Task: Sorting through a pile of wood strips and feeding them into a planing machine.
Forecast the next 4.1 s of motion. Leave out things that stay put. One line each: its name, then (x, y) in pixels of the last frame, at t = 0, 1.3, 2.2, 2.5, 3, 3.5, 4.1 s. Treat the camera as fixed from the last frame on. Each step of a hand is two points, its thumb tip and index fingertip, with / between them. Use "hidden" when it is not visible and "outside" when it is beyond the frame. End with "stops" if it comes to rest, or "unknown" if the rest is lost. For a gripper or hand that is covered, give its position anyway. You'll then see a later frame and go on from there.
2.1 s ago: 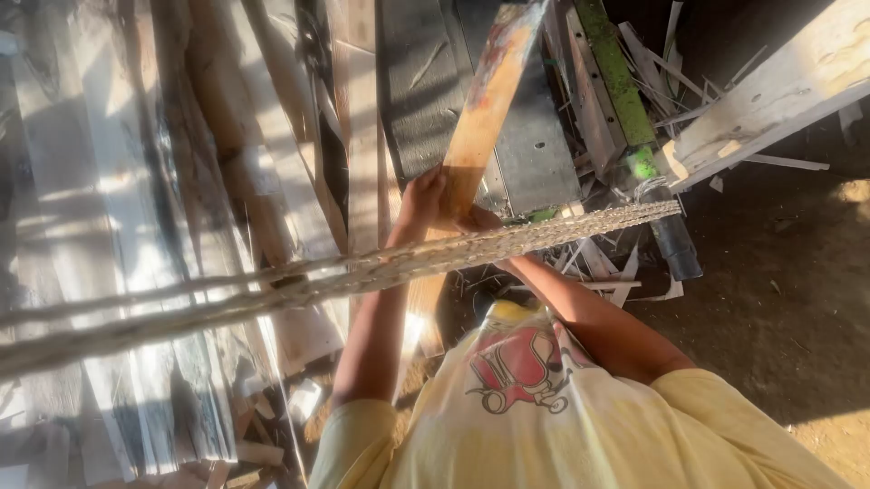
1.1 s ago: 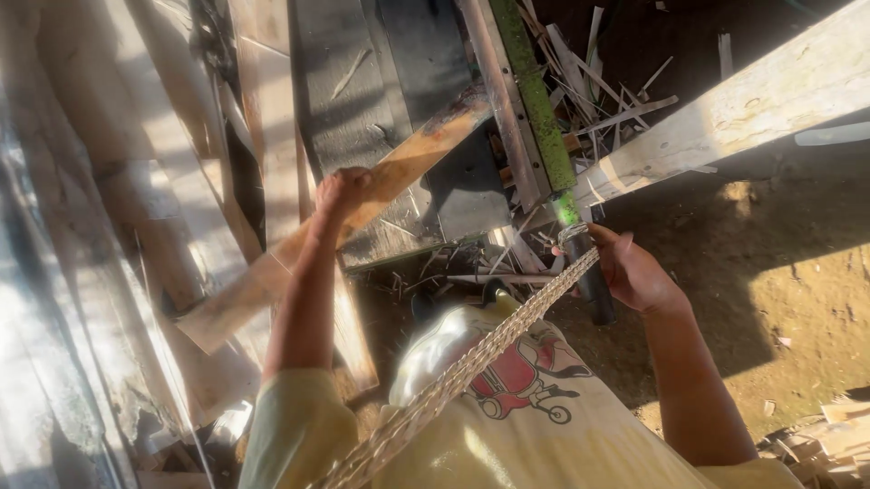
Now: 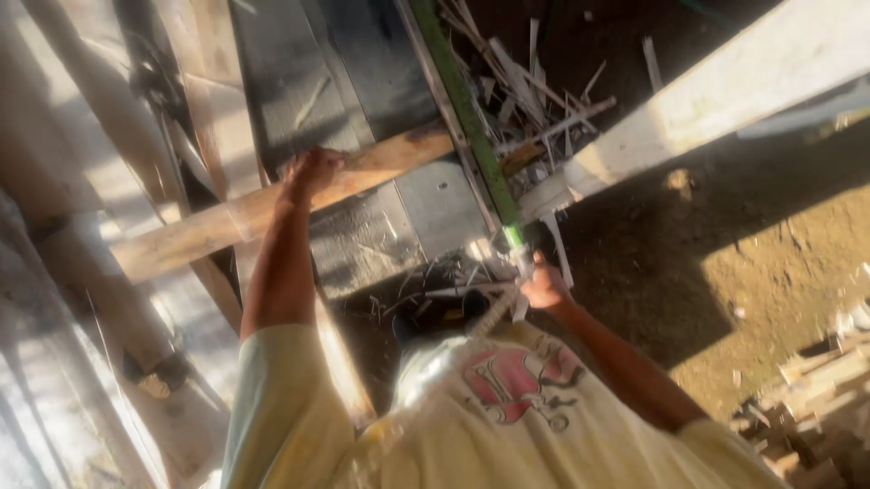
medium orange-brown wood strip: (288, 198) (366, 226) (363, 201) (360, 193) stops
short brown wood strip: hidden hidden hidden (250, 127) (375, 187) (369, 181) (247, 169)
green cutter lever with blade: (469, 122) (509, 100) (513, 110) (511, 105) (518, 109) stops
left hand: (345, 162)/(350, 163) (347, 213)/(355, 210) (344, 199)/(344, 185) (278, 187)/(261, 166) (328, 258)/(335, 213) (328, 240)/(314, 191) (366, 215)/(329, 203)
right hand: (523, 284)/(528, 255) (561, 288)/(577, 262) (559, 282)/(569, 259) stops

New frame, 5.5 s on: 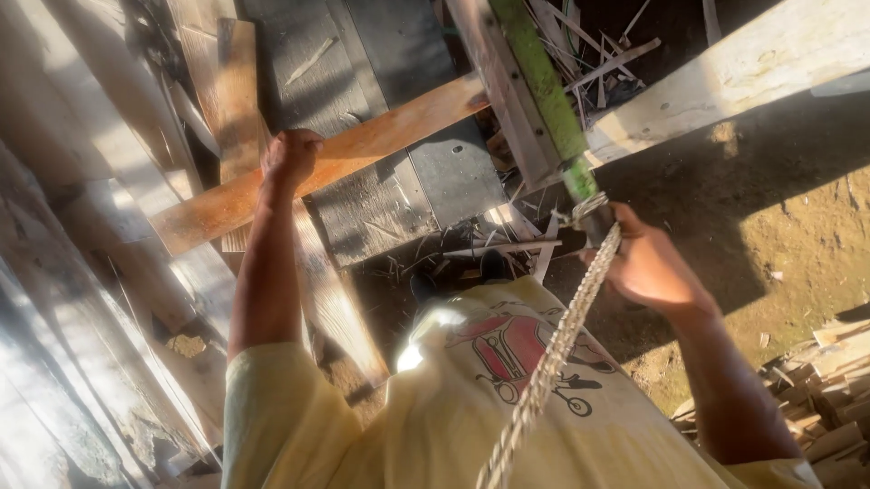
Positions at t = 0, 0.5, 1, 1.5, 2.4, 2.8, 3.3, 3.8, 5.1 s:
medium orange-brown wood strip: (326, 160) (320, 164) (242, 174) (246, 220) (278, 185) (354, 191) (397, 193) (428, 224) (305, 359)
short brown wood strip: (239, 122) (239, 122) (239, 122) (239, 122) (239, 122) (297, 177) (345, 221) (375, 298) (288, 437)
green cutter lever with blade: (540, 75) (496, 94) (524, 79) (509, 68) (509, 79) stops
left hand: (317, 144)/(322, 144) (312, 139)/(315, 139) (231, 203)/(233, 192) (265, 222)/(229, 218) (291, 185)/(280, 173) (345, 218)/(361, 212) (400, 248)/(391, 233) (306, 221)/(320, 210) (324, 365)/(296, 357)
right hand: (586, 256)/(594, 222) (535, 253)/(556, 227) (569, 262)/(580, 235) (566, 260)/(589, 236) (403, 282)/(400, 251) (425, 250)/(426, 241) (468, 242)/(466, 228) (531, 287)/(525, 285) (433, 320)/(416, 304)

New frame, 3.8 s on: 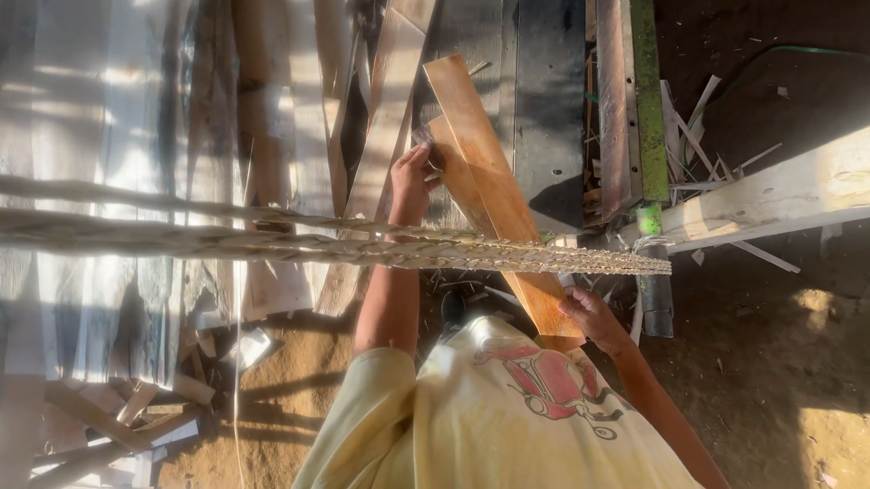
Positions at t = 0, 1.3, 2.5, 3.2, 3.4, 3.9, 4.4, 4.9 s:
medium orange-brown wood strip: (503, 204) (358, 247) hidden hidden hidden hidden hidden hidden
short brown wood strip: (462, 190) (321, 282) hidden hidden hidden hidden hidden hidden
long narrow wood strip: (390, 95) (390, 95) (364, 84) (383, 86) (366, 103) (421, 120) (432, 107) (376, 55)
left hand: (419, 143)/(432, 143) (362, 266)/(342, 251) (310, 307)/(284, 272) (313, 280)/(315, 275) (314, 286)/(322, 276) (353, 241)/(359, 223) (402, 120)/(411, 107) (437, 167)/(437, 152)
right hand: (560, 302)/(555, 300) (464, 284)/(456, 265) (346, 292)/(352, 269) (321, 274)/(356, 254) (322, 269)/(332, 253) (378, 283)/(385, 256) (461, 297)/(461, 273) (457, 155)/(480, 122)

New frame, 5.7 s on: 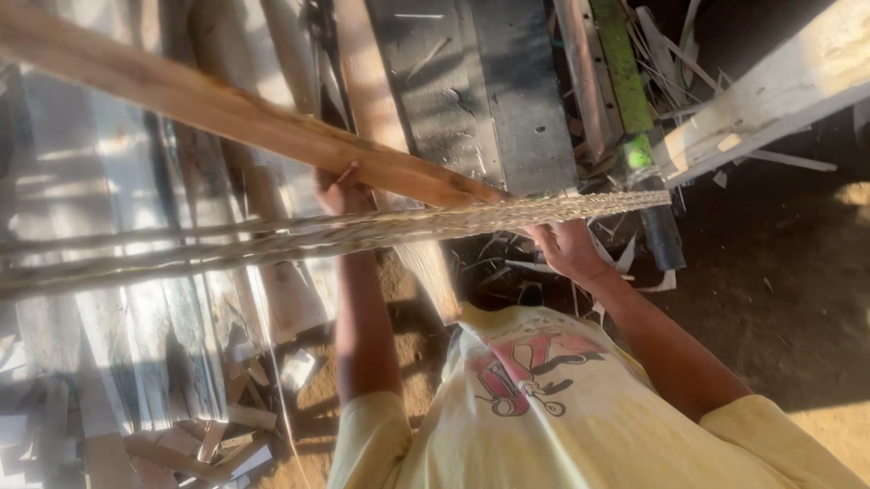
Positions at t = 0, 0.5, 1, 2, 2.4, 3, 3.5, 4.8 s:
long narrow wood strip: (258, 125) (305, 193) (314, 150) (300, 170) (345, 213) (262, 262) outside hidden
green cutter lever with blade: (621, 68) (629, 82) (613, 61) (604, 53) outside stops
left hand: (351, 162)/(333, 136) (334, 192)/(311, 177) (369, 145)/(347, 143) (387, 160)/(359, 161) (407, 217)/(389, 211) (316, 274)/(284, 271) outside (399, 266)/(386, 245)
right hand: (532, 226)/(530, 218) (667, 259)/(657, 235) (628, 256)/(645, 222) (637, 236)/(637, 233) (594, 228)/(596, 218) (519, 246)/(514, 237) (165, 438)/(149, 419) (398, 308)/(407, 259)

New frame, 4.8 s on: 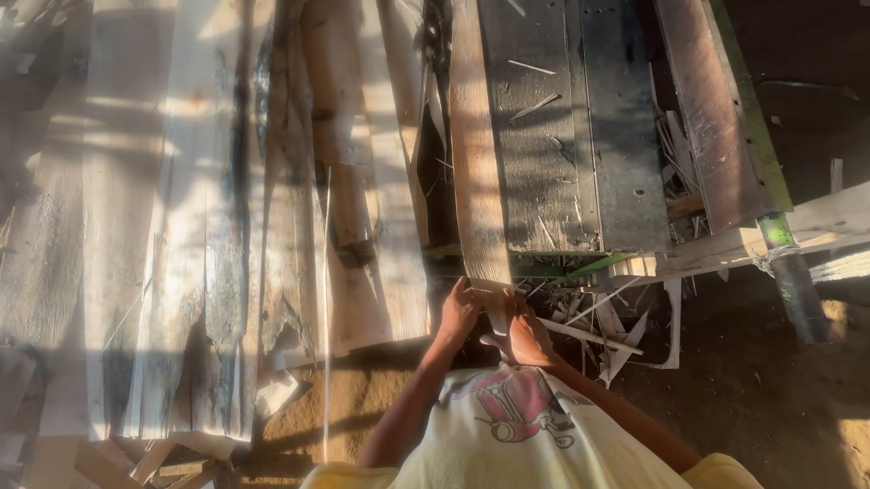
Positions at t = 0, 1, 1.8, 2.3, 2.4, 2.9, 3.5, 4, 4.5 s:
long tapered orange wood strip: (474, 129) (612, 103) (620, 104) (614, 121) (613, 124) (611, 125) (621, 125) (618, 126) (615, 128)
green cutter lever with blade: (748, 109) (748, 109) (793, 78) (807, 73) (811, 74) (817, 66) (811, 69) (795, 70) (783, 76)
left hand: (480, 297)/(464, 274) (609, 247)/(599, 225) (620, 243)/(608, 208) (620, 239)/(605, 206) (623, 242)/(606, 210) (620, 236)/(606, 204) (629, 234)/(615, 201) (628, 231)/(613, 199) (621, 221)/(609, 190)
right hand: (483, 339)/(500, 290) (616, 288)/(613, 281) (754, 282)/(770, 241) (778, 282)/(782, 240) (781, 278)/(785, 237) (782, 274)/(782, 232) (773, 275)/(780, 233) (752, 275)/(760, 236) (737, 276)/(746, 238)

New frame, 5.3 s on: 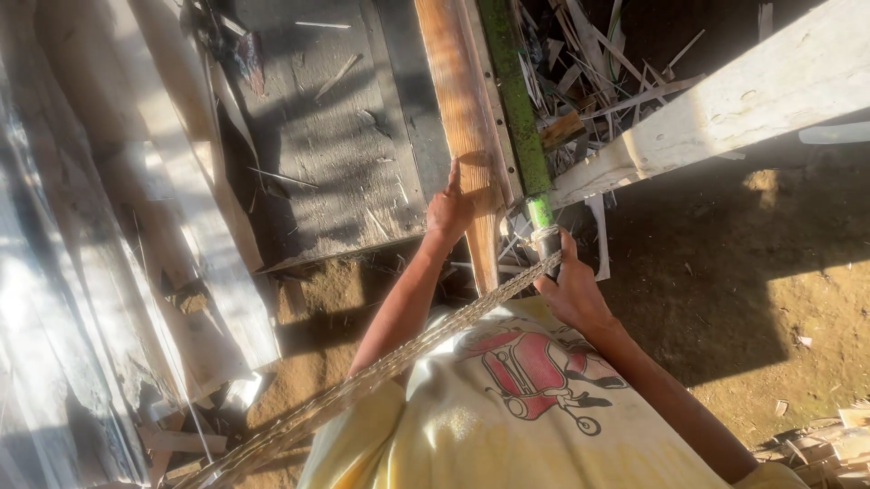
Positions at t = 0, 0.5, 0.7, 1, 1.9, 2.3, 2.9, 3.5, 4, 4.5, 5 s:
long tapered orange wood strip: (458, 88) (455, 86) (457, 87) (464, 78) (420, 37) (413, 87) (269, 194) (266, 203) (229, 204) (386, 110) (418, 109)
green cutter lever with blade: (514, 88) (493, 84) (481, 82) (494, 83) (524, 56) (524, 56) (521, 126) (476, 127) (466, 113) (503, 124) (537, 148)
left hand: (460, 203)/(449, 158) (468, 202)/(453, 161) (465, 203)/(451, 161) (496, 190)/(451, 157) (441, 179)/(436, 165) (427, 138)/(436, 134) (374, 172)/(371, 168) (381, 170)/(378, 169) (367, 195)/(357, 187) (463, 208)/(425, 195) (448, 274)/(424, 244)
right hand: (540, 277)/(561, 224) (543, 281)/(559, 229) (542, 282)/(562, 231) (533, 269)/(531, 262) (484, 275)/(484, 237) (522, 276)/(519, 248) (557, 303)/(579, 239) (551, 293)/(566, 233) (535, 285)/(546, 251) (556, 283)/(558, 259) (554, 288)/(558, 262)

